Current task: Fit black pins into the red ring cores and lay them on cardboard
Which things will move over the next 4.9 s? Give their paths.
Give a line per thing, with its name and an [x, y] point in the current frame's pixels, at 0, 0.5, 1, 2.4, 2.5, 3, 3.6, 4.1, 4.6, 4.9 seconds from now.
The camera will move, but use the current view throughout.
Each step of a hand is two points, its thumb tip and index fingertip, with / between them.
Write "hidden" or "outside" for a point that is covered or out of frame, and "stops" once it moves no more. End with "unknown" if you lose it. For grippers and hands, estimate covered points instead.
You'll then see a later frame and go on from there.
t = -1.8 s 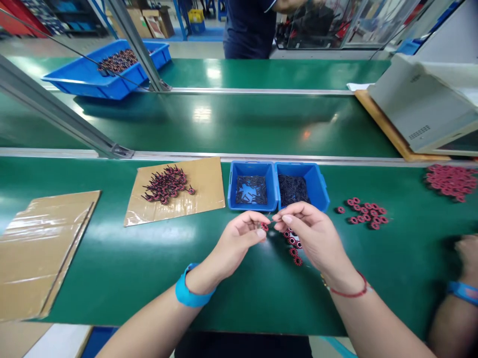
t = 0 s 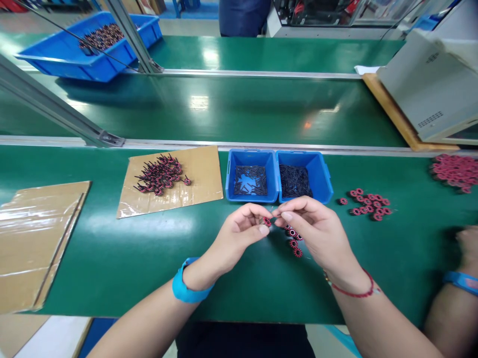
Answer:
red ring core: [267, 222] [266, 223] [266, 223] [267, 224] [265, 221] [266, 218] [265, 220] [265, 224] [272, 238] [265, 228]
left hand: [272, 228]/[271, 219] [271, 228]/[270, 218] [271, 229]/[272, 218] [271, 228]/[267, 208] [269, 225]/[265, 207] [267, 219]/[266, 219] [264, 212]/[269, 219] [266, 215]/[270, 226] [272, 229]/[274, 233] [265, 220]/[267, 226]
right hand: [281, 214]/[280, 214] [282, 213]/[277, 211] [277, 216]/[275, 216] [283, 214]/[281, 217] [282, 216]/[281, 215] [295, 207]/[294, 210] [290, 210]/[286, 211] [282, 211]/[282, 216] [254, 187]/[251, 189] [250, 181]/[248, 185]

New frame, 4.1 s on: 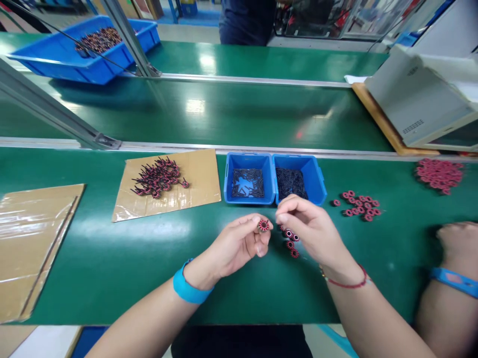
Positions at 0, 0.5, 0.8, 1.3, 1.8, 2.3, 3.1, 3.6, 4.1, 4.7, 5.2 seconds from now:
red ring core: [263, 226] [270, 239] [263, 230] [261, 224] [260, 219] [262, 220] [266, 227] [266, 228] [263, 218] stops
black pin: hidden hidden hidden [276, 205] [277, 214] [275, 216] [280, 210] [278, 212] [264, 210] [268, 212] [268, 211]
left hand: [263, 216]/[268, 228] [270, 230]/[271, 235] [263, 222]/[265, 228] [260, 218]/[263, 222] [258, 214]/[261, 218] [258, 214]/[262, 218] [263, 219]/[266, 226] [265, 220]/[267, 227] [263, 216]/[267, 213] [265, 218]/[262, 216] [263, 217]/[263, 214]
right hand: [279, 212]/[279, 217] [252, 190]/[249, 192] [248, 184]/[246, 188] [276, 199]/[283, 198] [286, 212]/[290, 211] [284, 214]/[287, 213] [285, 212]/[286, 212] [284, 214]/[283, 214] [294, 211]/[294, 213] [286, 217]/[284, 217] [284, 220]/[281, 212]

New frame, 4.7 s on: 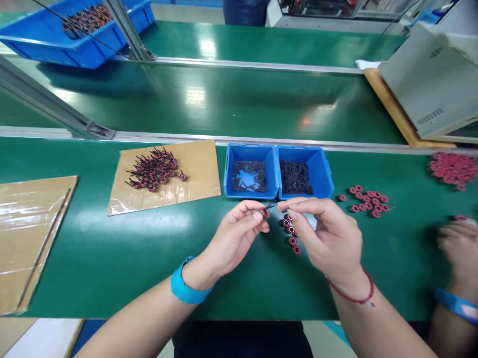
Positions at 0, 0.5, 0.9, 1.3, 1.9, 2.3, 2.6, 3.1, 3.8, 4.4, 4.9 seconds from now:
red ring core: [264, 214] [265, 213] [216, 176] hidden hidden hidden hidden hidden hidden hidden hidden
red ring core: [285, 223] [285, 223] [285, 223] [285, 223] [285, 223] [285, 223] [274, 209] [270, 210] [271, 215] [272, 216] [271, 211]
black pin: [270, 207] [270, 206] [211, 168] hidden hidden hidden hidden hidden hidden hidden hidden
black pin: hidden hidden hidden hidden hidden hidden hidden [276, 199] [282, 207] [282, 209] [278, 203]
left hand: [267, 214]/[264, 211] [264, 212]/[265, 209] [216, 176]/[216, 171] [189, 181]/[190, 180] [250, 217]/[253, 216] [279, 228]/[284, 219] [276, 214]/[275, 206] [276, 214]/[275, 204] [274, 219]/[278, 211] [276, 219]/[279, 211] [274, 215]/[274, 207]
right hand: [290, 213]/[288, 213] [288, 216]/[286, 207] [288, 183]/[285, 175] [287, 178]/[283, 177] [291, 173]/[285, 176] [295, 176]/[288, 179] [288, 192]/[284, 199] [279, 195]/[272, 201] [286, 200]/[287, 209] [286, 199]/[287, 208] [286, 203]/[275, 204]

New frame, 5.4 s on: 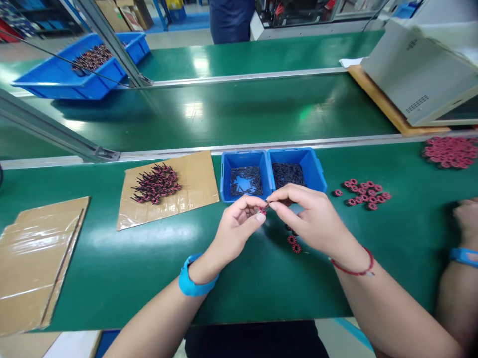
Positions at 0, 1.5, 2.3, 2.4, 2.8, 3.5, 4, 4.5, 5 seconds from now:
red ring core: [262, 212] [255, 206] [258, 205] [258, 204] [261, 214] [221, 183] [229, 190] [261, 213] [267, 214]
left hand: [266, 215]/[266, 207] [257, 209]/[252, 198] [258, 201]/[258, 203] [258, 201]/[260, 204] [261, 205]/[263, 215] [218, 180]/[218, 177] [230, 188]/[231, 184] [260, 207]/[263, 207] [264, 211]/[266, 209]
right hand: [274, 202]/[268, 206] [265, 202]/[261, 201] [275, 195]/[276, 201] [283, 187]/[282, 190] [265, 208]/[266, 211] [242, 186]/[244, 188] [253, 169]/[253, 173] [283, 194]/[286, 197] [287, 201]/[289, 202]

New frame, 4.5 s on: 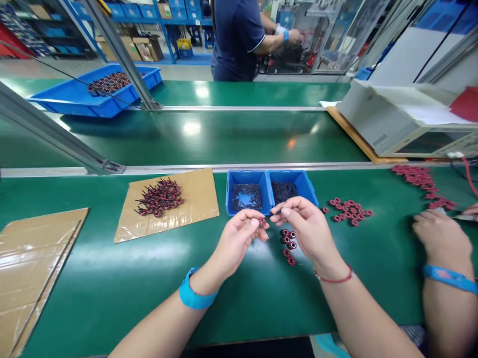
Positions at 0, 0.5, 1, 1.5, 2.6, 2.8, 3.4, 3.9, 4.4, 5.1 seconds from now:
red ring core: [262, 224] [266, 225] [267, 226] [267, 225] [265, 220] [265, 221] [254, 212] [229, 199] [249, 211] [274, 246]
black pin: [271, 216] [274, 217] [275, 217] [276, 216] [270, 215] [270, 217] [256, 206] hidden hidden [279, 254]
left hand: [261, 219]/[263, 219] [264, 222]/[266, 221] [264, 222]/[266, 222] [265, 222]/[266, 222] [265, 221]/[262, 217] [266, 222]/[262, 218] [253, 212]/[249, 208] [228, 198]/[225, 195] [250, 211]/[249, 209] [275, 239]/[275, 242]
right hand: [280, 208]/[282, 210] [283, 213]/[285, 215] [283, 214]/[284, 215] [284, 215]/[286, 215] [283, 214]/[283, 215] [284, 214]/[284, 215] [266, 202]/[258, 201] [252, 197]/[251, 201] [257, 188]/[251, 187] [240, 196]/[243, 195]

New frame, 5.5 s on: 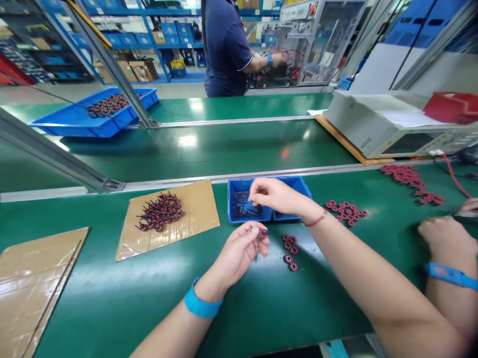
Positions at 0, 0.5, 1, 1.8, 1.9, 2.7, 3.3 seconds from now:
red ring core: [263, 234] [267, 241] [269, 241] [216, 206] [200, 205] hidden hidden
black pin: [252, 202] [277, 226] [278, 229] [211, 201] [194, 201] hidden hidden
left hand: [262, 227]/[265, 231] [266, 230]/[268, 240] [268, 231]/[269, 241] [219, 208]/[214, 203] [203, 210]/[197, 206] [176, 231]/[162, 219] [281, 257]/[278, 248]
right hand: [252, 198]/[251, 202] [280, 216]/[283, 220] [281, 219]/[284, 223] [287, 205]/[283, 204] [288, 204]/[283, 204] [286, 201]/[280, 197] [278, 200]/[271, 201]

